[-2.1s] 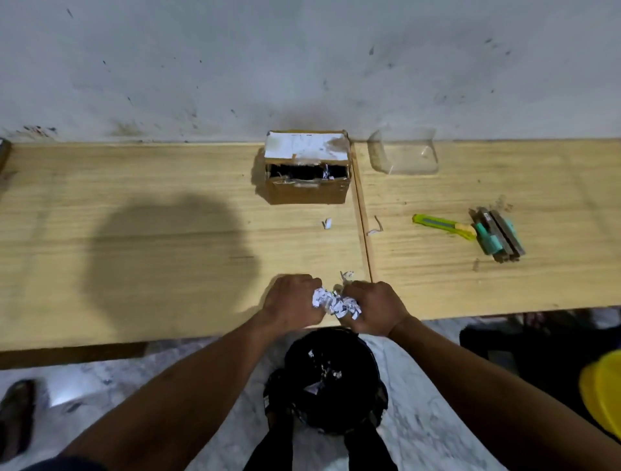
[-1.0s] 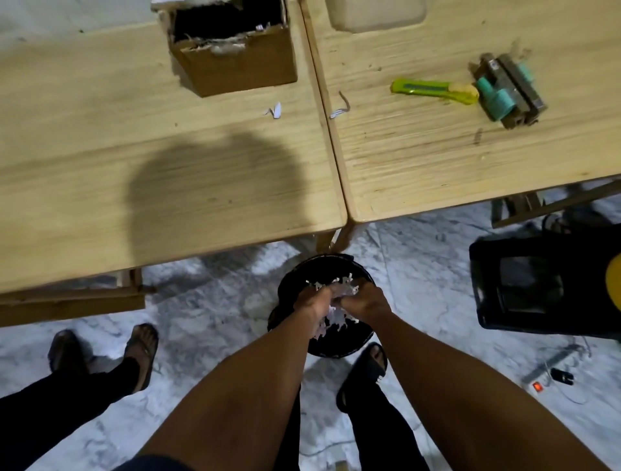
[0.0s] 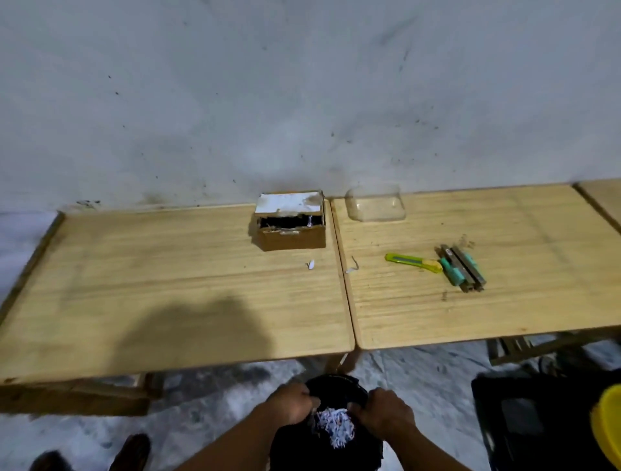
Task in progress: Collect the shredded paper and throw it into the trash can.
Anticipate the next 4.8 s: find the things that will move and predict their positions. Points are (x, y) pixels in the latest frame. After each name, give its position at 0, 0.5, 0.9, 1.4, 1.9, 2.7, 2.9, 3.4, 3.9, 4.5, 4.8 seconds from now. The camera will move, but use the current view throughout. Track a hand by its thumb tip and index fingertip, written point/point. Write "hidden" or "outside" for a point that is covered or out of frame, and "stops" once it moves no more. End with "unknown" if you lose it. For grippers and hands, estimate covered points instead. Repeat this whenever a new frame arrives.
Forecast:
small white paper scrap: (310, 264) (310, 264) (310, 264) (311, 266) (317, 321) (329, 423) (332, 451) hidden hidden hidden hidden
thin paper strip: (353, 265) (353, 265) (353, 265) (353, 265) (353, 265) (353, 265) (353, 265) (353, 265) (342, 273) hidden hidden
left hand: (322, 399)/(315, 404) (300, 274)/(294, 260) (286, 273)/(273, 255) (286, 272)/(272, 251) (284, 277)/(272, 256) (303, 306)/(291, 280) (305, 304)/(294, 278) (305, 302)/(294, 275) stops
right hand: (346, 399)/(363, 403) (345, 277)/(350, 270) (328, 275)/(347, 249) (292, 270)/(304, 250) (302, 296)/(316, 302) (333, 424)/(341, 401) (331, 425)/(333, 400) (322, 328)/(326, 333) (344, 275)/(345, 275) (343, 410)/(338, 411) (340, 415)/(329, 402)

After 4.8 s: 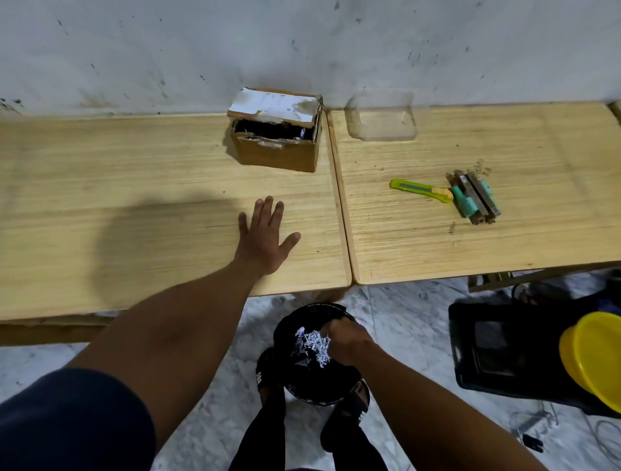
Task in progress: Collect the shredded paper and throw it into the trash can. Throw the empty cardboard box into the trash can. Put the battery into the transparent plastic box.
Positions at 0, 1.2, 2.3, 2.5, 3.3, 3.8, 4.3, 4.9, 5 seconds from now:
cardboard box with white lid: (277, 130) (279, 128) (350, 277) (368, 340) (333, 354) (332, 359) hidden hidden hidden
teal and gray battery pack: (475, 197) (475, 197) (475, 197) (475, 197) (475, 197) (475, 197) (475, 197) (464, 183) (463, 184)
left hand: (296, 232)/(278, 202) (257, 94)/(252, 113) (325, 238)/(314, 241) (353, 302)/(335, 297) (318, 339)/(309, 335) (338, 347)/(336, 354) (369, 208)/(360, 217) (324, 172)/(306, 159) (323, 173)/(306, 155)
right hand: (332, 345)/(321, 332) (297, 109)/(314, 116) (368, 256)/(402, 254) (392, 325)/(414, 317) (345, 346)/(358, 341) (359, 343)/(358, 333) (423, 221)/(428, 204) (446, 192)/(473, 174) (447, 196)/(471, 177)

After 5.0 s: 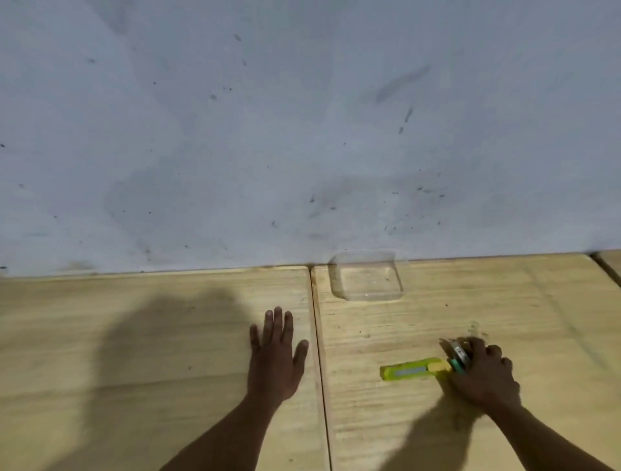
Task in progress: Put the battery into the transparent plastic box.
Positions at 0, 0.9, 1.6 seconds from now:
teal and gray battery pack: (459, 355) (371, 266) (365, 277)
left hand: (302, 342)/(286, 316) (343, 265)/(333, 252) (342, 269)/(334, 256)
right hand: (444, 370)/(467, 346) (377, 283)/(362, 250) (364, 282)/(355, 256)

